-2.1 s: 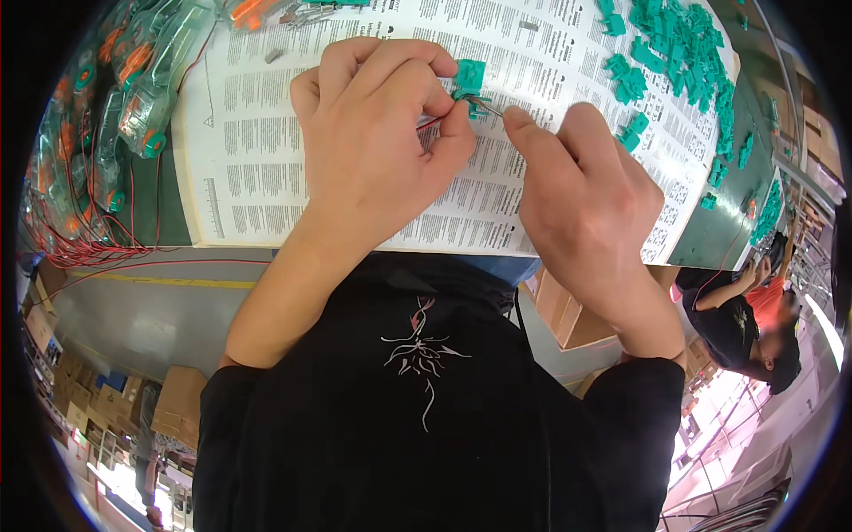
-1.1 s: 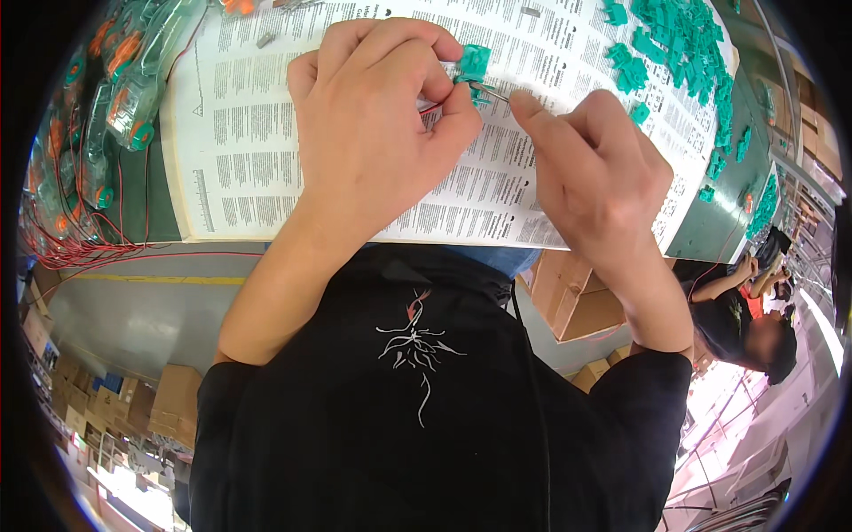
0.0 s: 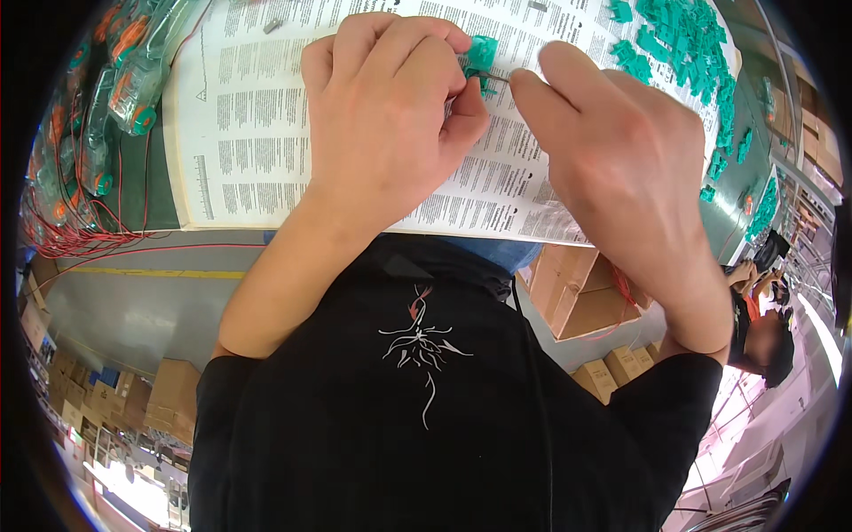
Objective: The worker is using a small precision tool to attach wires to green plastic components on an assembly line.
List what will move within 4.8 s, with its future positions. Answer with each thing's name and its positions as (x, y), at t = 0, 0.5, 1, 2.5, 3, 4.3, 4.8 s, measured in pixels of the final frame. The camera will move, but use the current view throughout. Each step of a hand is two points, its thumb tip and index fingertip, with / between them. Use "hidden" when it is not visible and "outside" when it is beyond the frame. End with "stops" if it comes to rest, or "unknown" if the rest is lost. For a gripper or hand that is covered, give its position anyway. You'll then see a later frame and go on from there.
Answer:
red and black wire pair: (449, 104) (430, 79) (420, 94) (424, 100) stops
left hand: (455, 94)/(448, 89) (451, 89)/(448, 75) (451, 82)/(442, 81) (459, 94)/(436, 87) (463, 88)/(448, 81) (488, 94)/(452, 87) unknown
right hand: (565, 116)/(524, 83) (564, 79)/(520, 25) (530, 121)/(525, 107) (582, 106)/(546, 82) (573, 97)/(535, 69) (573, 94)/(517, 61) (562, 106)/(517, 72)

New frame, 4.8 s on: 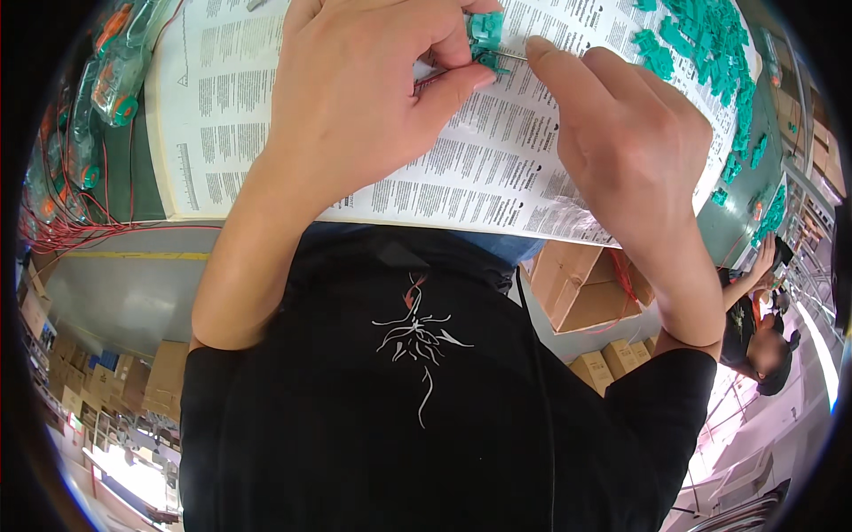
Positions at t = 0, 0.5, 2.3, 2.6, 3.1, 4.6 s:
green plastic connector housing: (485, 38) (487, 37) (573, 97) (609, 134) (484, 90) (485, 96)
small metal screwdriver: (514, 56) (518, 51) (648, 84) (688, 136) (554, 101) (518, 99)
red and black wire pair: (423, 80) (422, 81) hidden (422, 123) (439, 109) (445, 110)
right hand: (577, 94)/(528, 53) (577, 62)/(542, 31) (561, 164)/(597, 58) (552, 206)/(628, 103) (595, 134)/(588, 109) (567, 96)/(556, 90)

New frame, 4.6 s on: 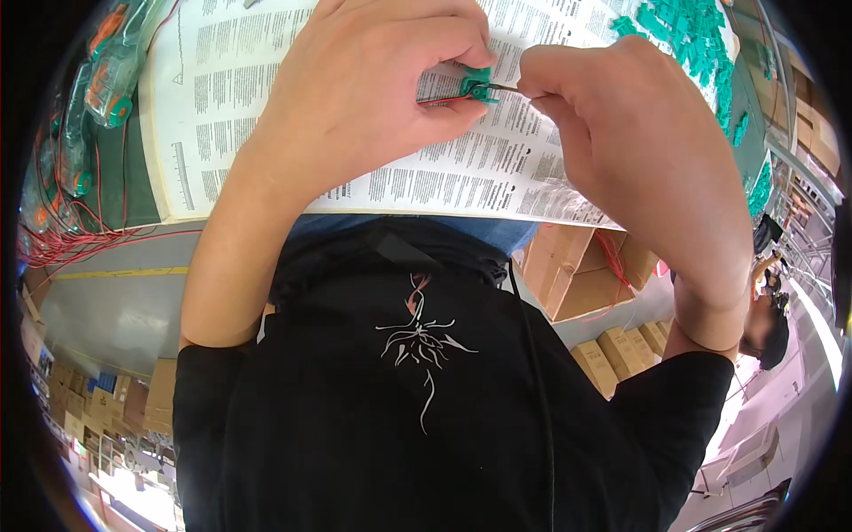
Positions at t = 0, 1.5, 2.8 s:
small metal screwdriver: (507, 88) (535, 64) (474, 149)
red and black wire pair: (439, 100) (441, 98) (416, 70)
left hand: (491, 88)/(487, 65) (500, 125)/(498, 93) (437, 85)/(414, 77)
right hand: (554, 83)/(542, 78) (591, 95)/(567, 60) (489, 131)/(472, 111)

